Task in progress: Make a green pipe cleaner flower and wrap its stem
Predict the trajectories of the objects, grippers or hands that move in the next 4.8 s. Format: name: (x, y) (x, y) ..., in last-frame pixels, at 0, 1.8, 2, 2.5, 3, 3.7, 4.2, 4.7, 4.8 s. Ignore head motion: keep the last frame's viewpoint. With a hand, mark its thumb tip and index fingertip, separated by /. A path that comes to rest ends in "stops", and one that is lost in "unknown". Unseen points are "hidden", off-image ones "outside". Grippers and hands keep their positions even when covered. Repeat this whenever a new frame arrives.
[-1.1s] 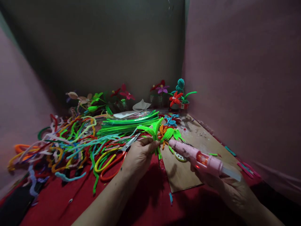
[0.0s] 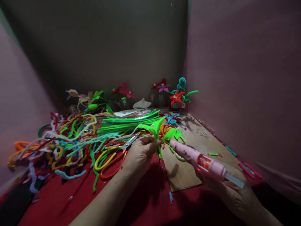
pink hot glue gun: (204, 163) hidden (200, 150) (203, 139) (210, 143) stops
green pipe cleaner flower: (155, 131) (156, 131) (151, 129) (153, 129) (160, 135) (166, 137) (165, 137) (166, 138) (167, 140)
left hand: (163, 142)/(158, 144) (163, 142)/(159, 143) (159, 139)/(155, 139) (160, 139)/(156, 137) (163, 144)/(165, 143) (169, 150)/(169, 154) (170, 151)/(173, 152) (171, 153)/(176, 152) (173, 155)/(177, 152)

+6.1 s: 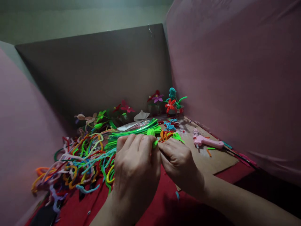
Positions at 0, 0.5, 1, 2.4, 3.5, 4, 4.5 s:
green pipe cleaner flower: (152, 135) (160, 143) (163, 151) (174, 176) (168, 185) (168, 173) (166, 156)
left hand: (156, 146)/(158, 148) (156, 160)/(152, 143) (155, 162)/(161, 160) (167, 149)/(163, 161) (168, 158)/(163, 170) (155, 151)/(153, 151) (165, 164)/(168, 164)
right hand: (160, 149)/(158, 159) (161, 150)/(167, 166) (164, 157)/(163, 168) (176, 178)/(174, 182) (169, 187)/(167, 194) (171, 177)/(172, 187) (165, 169)/(165, 179)

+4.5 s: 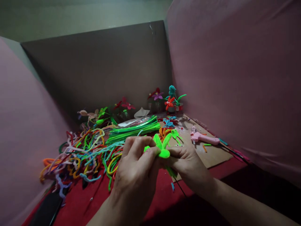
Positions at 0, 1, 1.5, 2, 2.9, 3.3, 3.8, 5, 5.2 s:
green pipe cleaner flower: (161, 148) (164, 148) (163, 148) (161, 152) (164, 147) (164, 153) (164, 161) (155, 142) (152, 135)
left hand: (160, 155)/(162, 155) (147, 156)/(139, 140) (161, 156)/(160, 154) (160, 160)/(159, 153) (164, 155)/(169, 161) (163, 160)/(164, 153) (166, 168)/(166, 160) (158, 151)/(158, 156) (154, 143)/(153, 149)
right hand: (160, 159)/(159, 168) (161, 156)/(162, 162) (162, 157)/(160, 163) (161, 157)/(159, 165) (163, 155)/(162, 161) (162, 159)/(158, 164) (166, 163)/(155, 158) (155, 149)/(149, 151) (155, 141)/(149, 142)

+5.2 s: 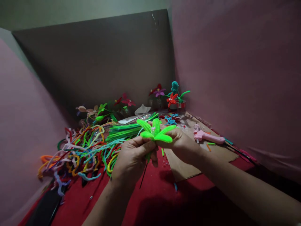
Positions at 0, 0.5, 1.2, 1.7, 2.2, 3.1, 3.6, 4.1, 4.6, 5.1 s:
green pipe cleaner flower: (155, 133) (136, 124) (145, 128) (147, 129) (142, 127) (147, 129) (148, 130) (149, 130) (149, 131) (151, 133)
small tape roll: hidden (181, 148) (183, 136) (172, 132) (158, 136) (157, 142) (158, 144) (161, 146) (159, 142) (158, 143)
green pipe cleaner leaf: (177, 131) (177, 131) (176, 141) (177, 143) hidden hidden hidden hidden hidden (169, 131)
left hand: (157, 142)/(156, 149) (138, 130)/(138, 131) (148, 135)/(148, 136) (150, 136)/(152, 137) (144, 133)/(147, 131) (150, 136)/(153, 134) (150, 137)/(154, 134) (150, 137)/(155, 134) (152, 137)/(156, 135) (154, 138)/(155, 139)
right hand: (159, 141)/(152, 141) (181, 152)/(176, 145) (186, 143)/(181, 132) (175, 138)/(171, 125) (158, 143)/(156, 124) (157, 146)/(157, 137) (158, 150)/(157, 141) (160, 152)/(157, 140) (161, 149)/(160, 139) (163, 148)/(161, 147)

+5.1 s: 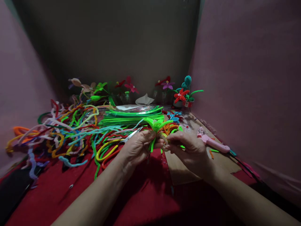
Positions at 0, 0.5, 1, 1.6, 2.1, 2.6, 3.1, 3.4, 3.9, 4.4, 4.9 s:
left hand: (158, 133)/(160, 134) (158, 133)/(159, 132) (159, 133)/(160, 134) (160, 134)/(162, 136) (161, 135)/(163, 139) (162, 134)/(162, 137) (162, 134)/(163, 136) (163, 134)/(163, 138) (163, 134)/(163, 139) (160, 135)/(160, 134) (155, 133)/(157, 130)
right hand: (168, 146)/(167, 144) (169, 146)/(167, 143) (169, 147)/(171, 146) (169, 149)/(172, 144) (170, 142)/(169, 144) (177, 139)/(173, 141) (170, 143)/(169, 143) (172, 143)/(170, 146) (172, 143)/(170, 144) (178, 149)/(176, 153) (179, 136)/(179, 139)

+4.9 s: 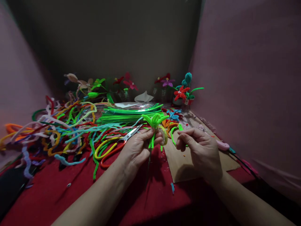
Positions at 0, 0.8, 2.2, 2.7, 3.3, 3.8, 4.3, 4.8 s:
green pipe cleaner flower: (154, 122) (154, 122) (161, 126) (165, 128) (165, 130) stops
small tape roll: (162, 135) (162, 135) (171, 140) (170, 147) (166, 151) hidden hidden hidden
left hand: (156, 131)/(157, 128) (154, 131)/(157, 128) (166, 134)/(165, 136) (168, 136)/(166, 140) (164, 138)/(165, 146) (169, 137)/(165, 142) (168, 139)/(166, 145) (167, 141)/(165, 148)
right hand: (181, 134)/(180, 137) (183, 130)/(179, 143) (170, 135)/(167, 137) (168, 136)/(164, 136) (164, 142)/(162, 139) (164, 146)/(163, 142) stops

